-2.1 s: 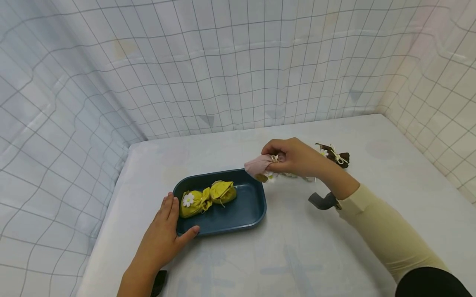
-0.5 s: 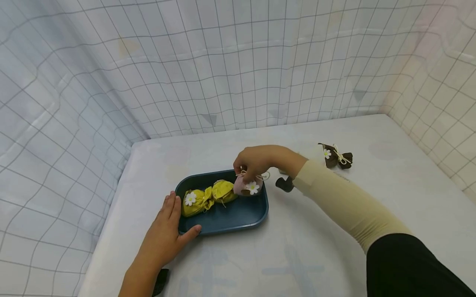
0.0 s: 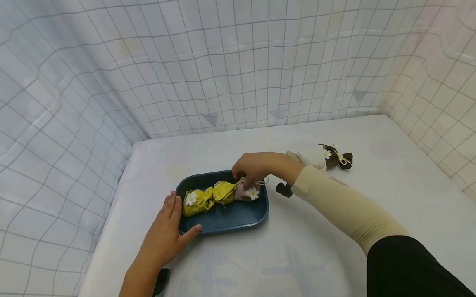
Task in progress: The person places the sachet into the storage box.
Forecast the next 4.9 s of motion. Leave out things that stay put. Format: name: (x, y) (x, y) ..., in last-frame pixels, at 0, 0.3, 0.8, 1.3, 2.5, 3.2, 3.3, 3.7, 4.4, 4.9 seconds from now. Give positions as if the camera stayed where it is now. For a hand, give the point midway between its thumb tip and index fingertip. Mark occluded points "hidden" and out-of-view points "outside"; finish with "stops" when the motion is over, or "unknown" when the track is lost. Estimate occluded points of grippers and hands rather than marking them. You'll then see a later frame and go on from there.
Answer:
right hand: (233, 185) (235, 172) (264, 156) (307, 142) (312, 150) (306, 153) (306, 153) (305, 155) (301, 154) (300, 155)

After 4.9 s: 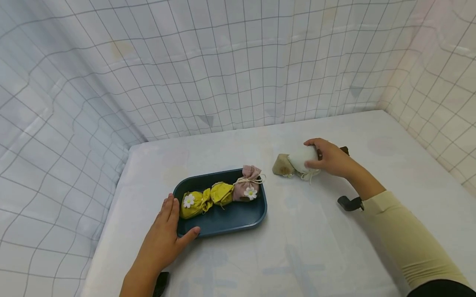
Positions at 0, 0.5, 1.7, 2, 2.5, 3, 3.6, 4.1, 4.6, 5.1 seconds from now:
white sachet: (303, 158) (303, 159) (303, 153) (302, 153) (299, 152) (295, 152) (282, 152) (267, 159) (251, 176) (248, 196)
right hand: (297, 154) (297, 157) (298, 149) (296, 148) (294, 147) (289, 147) (274, 148) (257, 156) (239, 173) (235, 193)

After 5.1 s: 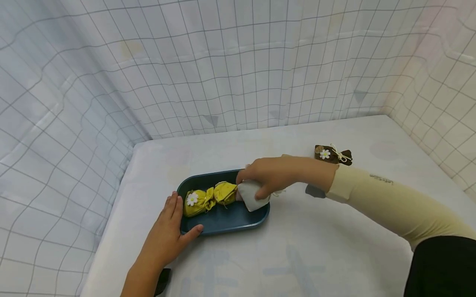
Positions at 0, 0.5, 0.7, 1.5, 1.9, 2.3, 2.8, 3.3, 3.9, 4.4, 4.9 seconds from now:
white sachet: (252, 196) (250, 205) (248, 208) (249, 214) stops
beige sachet: (293, 167) (293, 167) (293, 167) (293, 167) (293, 167) (293, 167) (292, 165) (292, 165) (294, 163) (292, 158) (283, 156)
right hand: (240, 193) (235, 202) (236, 204) (248, 181) (281, 156) (293, 149) (281, 158) (279, 163) (278, 161) (276, 157) (269, 153)

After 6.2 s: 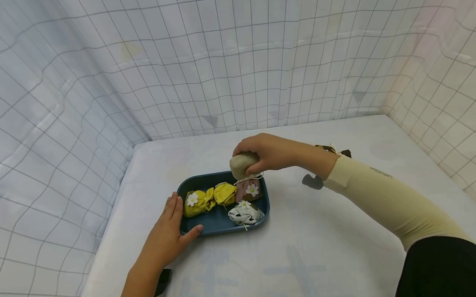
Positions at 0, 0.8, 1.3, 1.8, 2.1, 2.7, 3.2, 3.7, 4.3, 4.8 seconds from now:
beige sachet: (243, 165) (217, 190) (213, 205) (220, 218) (221, 218) (223, 215) stops
right hand: (232, 167) (208, 191) (204, 207) (213, 219) (216, 219) (215, 206) (268, 159) (301, 146) (312, 143) (313, 150)

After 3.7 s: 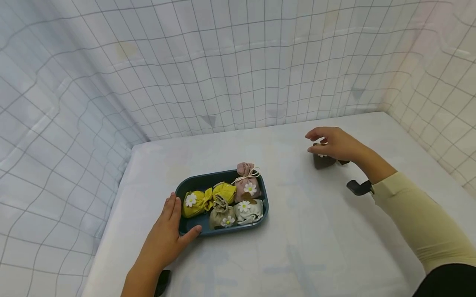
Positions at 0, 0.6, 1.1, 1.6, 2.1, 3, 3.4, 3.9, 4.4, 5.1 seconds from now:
dark brown sachet: (326, 158) (326, 158) (326, 156) (328, 157) (326, 157) (318, 151) (304, 149) (290, 148) (272, 150) (241, 156)
right hand: (299, 145) (311, 141) (312, 148) (311, 150) (311, 153) (305, 147) (293, 146) (280, 145) (263, 147) (231, 153)

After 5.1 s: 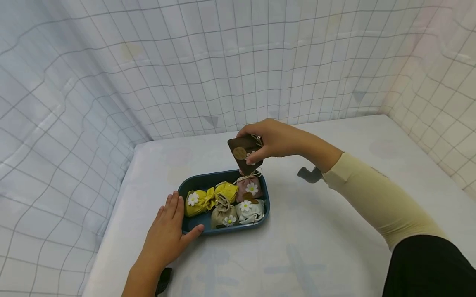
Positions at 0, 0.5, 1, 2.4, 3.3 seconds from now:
dark brown sachet: (245, 154) (222, 166) (207, 184) (201, 215) (200, 216)
right hand: (234, 153) (211, 166) (196, 185) (188, 214) (190, 204)

